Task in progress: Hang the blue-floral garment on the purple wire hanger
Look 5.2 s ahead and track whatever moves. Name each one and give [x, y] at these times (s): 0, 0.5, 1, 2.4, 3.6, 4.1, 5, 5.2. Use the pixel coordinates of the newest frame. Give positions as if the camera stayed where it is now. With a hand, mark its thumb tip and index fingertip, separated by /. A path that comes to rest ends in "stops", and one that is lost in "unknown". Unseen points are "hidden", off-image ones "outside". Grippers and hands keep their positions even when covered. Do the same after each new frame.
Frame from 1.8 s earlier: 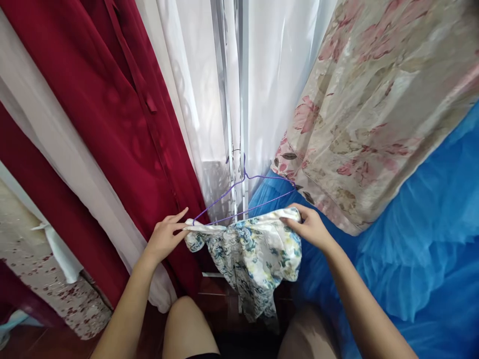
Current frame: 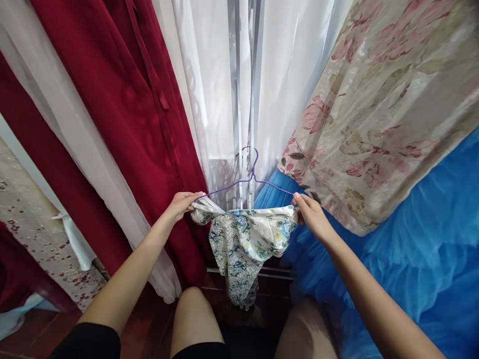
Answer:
blue-floral garment: [243, 244] [245, 248] [245, 250] [236, 250] [231, 259] [186, 242] [210, 245] [215, 249]
purple wire hanger: [249, 191] [251, 192] [252, 192] [249, 194] [243, 196] [243, 197] [250, 196] [257, 200]
left hand: [205, 192]/[200, 199] [204, 196]/[199, 203] [201, 203]/[205, 205] [191, 199]/[200, 192] [175, 202]/[177, 188] [177, 187]/[178, 172] [218, 191]/[227, 190] [220, 192]/[229, 195]
right hand: [293, 194]/[294, 206] [287, 203]/[294, 203] [287, 203]/[294, 203] [277, 214]/[289, 212] [282, 209]/[286, 223] [282, 208]/[288, 223] [291, 215]/[291, 213] [274, 243]/[271, 236]

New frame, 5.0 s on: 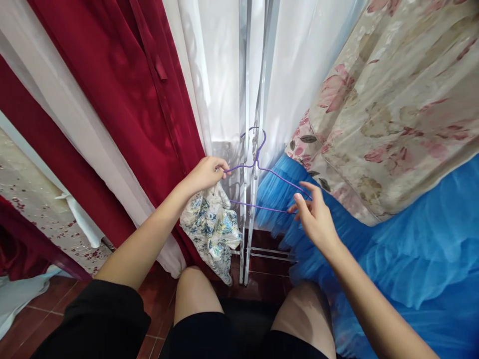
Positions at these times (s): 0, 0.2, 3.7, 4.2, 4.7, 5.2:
blue-floral garment: [213, 229] [217, 233] hidden hidden [228, 231] [230, 227]
purple wire hanger: [256, 182] [262, 185] hidden hidden [245, 181] [244, 180]
right hand: [298, 202]/[298, 200] [278, 230]/[276, 222] unknown

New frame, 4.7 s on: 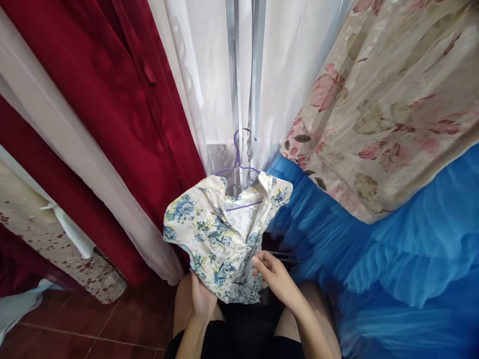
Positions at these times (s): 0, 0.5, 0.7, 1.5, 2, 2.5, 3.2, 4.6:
blue-floral garment: [225, 234] [227, 231] [234, 222] [233, 225] [235, 219] [244, 235] [292, 275] [240, 231]
left hand: [194, 264]/[210, 251] [204, 261]/[194, 257] [235, 268]/[231, 260] [236, 249]/[237, 243] [191, 177]/[196, 181] unknown
right hand: [252, 257]/[252, 265] [247, 252]/[252, 263] [243, 264]/[249, 275] [239, 198]/[240, 204] [237, 214]/[242, 222] [245, 251]/[249, 258] [303, 252]/[310, 258] [287, 197]/[289, 202]

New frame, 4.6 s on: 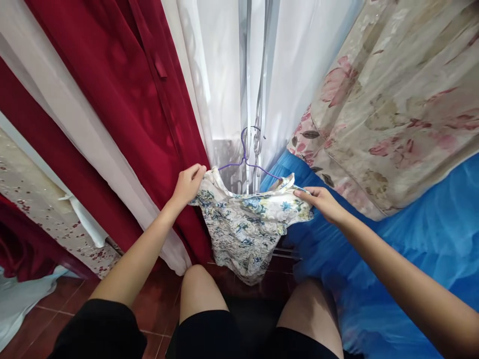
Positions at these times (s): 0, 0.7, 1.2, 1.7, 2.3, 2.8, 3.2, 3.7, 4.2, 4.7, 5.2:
blue-floral garment: [247, 224] [201, 275] [268, 229] [255, 228] [254, 227] [267, 218] [262, 219] [259, 220] [264, 219] [266, 266] [283, 271]
purple wire hanger: [245, 177] [192, 219] [287, 169] [257, 179] [262, 177] stops
left hand: [207, 169]/[206, 176] [227, 173]/[229, 199] [203, 199]/[230, 205] [221, 239]/[221, 237] [223, 244]/[217, 238] [264, 264]/[266, 268] [264, 276]/[271, 279] [258, 180]/[261, 180] [211, 207]/[212, 211] [280, 238]/[284, 241] [258, 278]/[256, 277]
right hand: [294, 193]/[296, 198] [264, 213]/[259, 204] [344, 192]/[342, 199] [337, 203]/[339, 200] [251, 247]/[252, 261] [266, 243]/[265, 255] [268, 175]/[269, 190] [266, 195]/[265, 204] [271, 228]/[268, 236] [293, 246]/[271, 252] [293, 238]/[292, 243]

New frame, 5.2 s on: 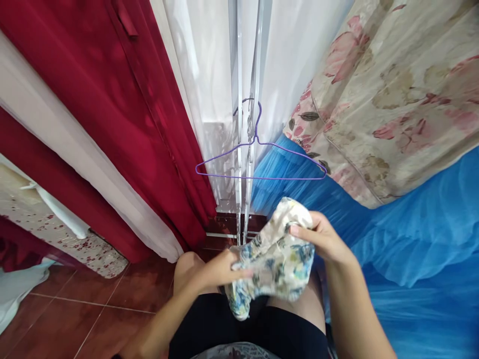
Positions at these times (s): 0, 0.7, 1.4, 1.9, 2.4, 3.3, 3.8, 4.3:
blue-floral garment: [273, 261] [239, 219] [241, 215] [267, 216] [250, 213] [238, 268] hidden hidden
purple wire hanger: [258, 158] [258, 158] [253, 163] [253, 161] [249, 162] hidden hidden hidden
left hand: [249, 268]/[246, 266] [197, 204]/[192, 205] [212, 159]/[216, 160] [212, 160]/[208, 166] [191, 170]/[189, 176] unknown
right hand: [285, 229]/[284, 233] [274, 183]/[275, 187] [288, 191]/[299, 167] unknown

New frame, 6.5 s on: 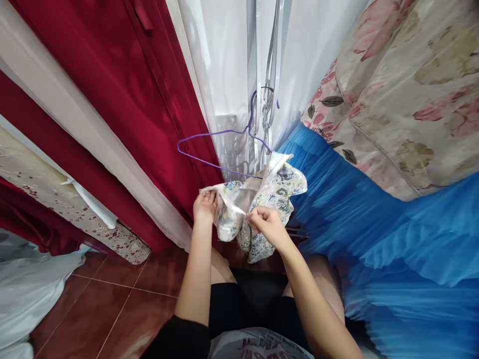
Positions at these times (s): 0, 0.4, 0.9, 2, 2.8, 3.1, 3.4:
blue-floral garment: [258, 207] [265, 243] [302, 217] [260, 196] [241, 242] [211, 263] [277, 211]
purple wire hanger: [241, 150] [241, 150] [241, 150] [253, 155] [193, 187] [220, 200] [301, 156]
right hand: [248, 216]/[254, 227] [261, 241]/[257, 234] [338, 173]/[341, 175] [295, 159]/[295, 161] [287, 214]/[268, 218] [298, 205]/[295, 218] [381, 185]/[373, 194]

